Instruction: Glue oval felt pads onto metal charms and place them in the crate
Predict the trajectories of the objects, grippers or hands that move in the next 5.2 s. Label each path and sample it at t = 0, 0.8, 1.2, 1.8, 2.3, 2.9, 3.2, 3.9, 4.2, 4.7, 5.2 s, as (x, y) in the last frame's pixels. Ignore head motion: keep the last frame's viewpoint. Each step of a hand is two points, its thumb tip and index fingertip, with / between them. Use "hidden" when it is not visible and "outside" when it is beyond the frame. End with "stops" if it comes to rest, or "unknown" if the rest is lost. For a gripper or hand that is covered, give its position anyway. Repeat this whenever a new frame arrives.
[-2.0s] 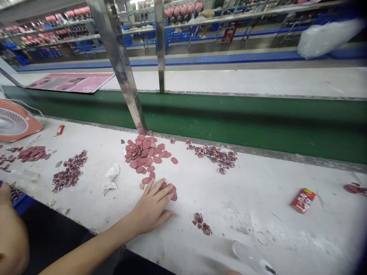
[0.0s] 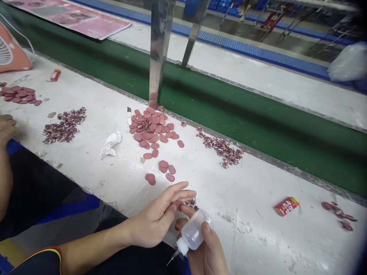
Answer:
clear glue bottle with needle tip: (194, 231) (210, 232) (246, 232) (227, 217) (228, 218) (243, 233) (258, 256) (254, 260) (251, 259) (248, 257) (252, 264)
oval red felt pad: (177, 205) (179, 200) (187, 211) (188, 213) (187, 213) (186, 213) (188, 218) (189, 222) stops
left hand: (178, 203)/(187, 184) (177, 197)/(184, 193) (183, 208)/(191, 202) (184, 209)/(194, 203) (183, 210)/(192, 204) (183, 211)/(191, 203) (184, 217)/(193, 208) (187, 220)/(198, 213) (187, 220)/(198, 213) (186, 222)/(196, 212) (187, 224)/(197, 216)
right hand: (206, 220)/(185, 210) (233, 221)/(200, 211) (264, 230)/(226, 216) (242, 216)/(222, 224) (244, 218)/(219, 209) (255, 235)/(227, 214) (263, 254)/(237, 228) (237, 236)/(226, 243) (232, 234)/(224, 244) (232, 232)/(225, 241) (234, 241)/(226, 246)

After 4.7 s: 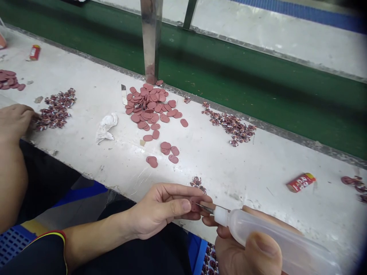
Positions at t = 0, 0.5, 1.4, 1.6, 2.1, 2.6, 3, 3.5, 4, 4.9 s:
clear glue bottle with needle tip: (276, 244) (281, 251) (286, 256) (284, 257) (284, 257) (257, 208) (267, 216) stops
oval red felt pad: (195, 204) (196, 206) (196, 205) (196, 204) (195, 205) (184, 192) (178, 184) (186, 198) (199, 214) (203, 214)
red and silver metal charm: hidden hidden hidden hidden hidden (204, 191) (204, 191) (224, 221) (206, 215) (209, 213)
left hand: (194, 203)/(204, 193) (194, 206)/(205, 197) (195, 204)/(203, 195) (194, 202)/(203, 194) (193, 203)/(202, 195) (181, 189)/(190, 183) (174, 181)/(182, 176) (185, 199)/(191, 189) (197, 221)/(199, 203) (201, 220)/(200, 223)
right hand: (250, 214)/(240, 222) (252, 223)/(242, 228) (256, 232)/(244, 233) (255, 231)/(244, 233) (265, 232)/(252, 225) (276, 216)/(257, 201) (208, 200)/(206, 191) (218, 220)/(215, 213) (204, 219)/(204, 213) (208, 217)/(209, 213)

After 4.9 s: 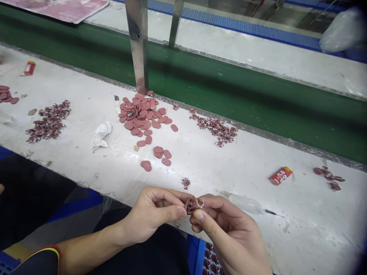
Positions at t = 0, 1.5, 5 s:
red and silver metal charm: (196, 205) (196, 202) outside
left hand: (189, 212)/(188, 214) (187, 204)/(188, 209) unknown
right hand: (195, 208)/(196, 205) (194, 204)/(197, 202) outside

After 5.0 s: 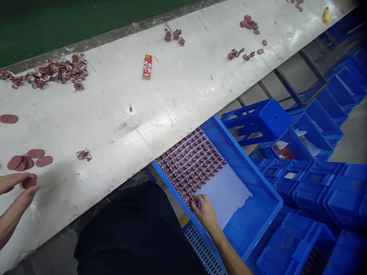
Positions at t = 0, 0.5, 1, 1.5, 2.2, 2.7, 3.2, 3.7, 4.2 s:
clear glue bottle with needle tip: (132, 118) (132, 118) (132, 118) (132, 118) (117, 113) (114, 106) (100, 110) (63, 132) (59, 135)
oval red felt pad: hidden hidden hidden (49, 194) (1, 206) outside outside outside outside
right hand: (190, 200)/(192, 197) (196, 206)/(197, 203) (194, 206)/(195, 203) (188, 181)/(191, 183) (109, 115)/(115, 119) (88, 113)/(107, 104) (43, 93)/(63, 114) outside/(18, 143) (6, 152)/outside

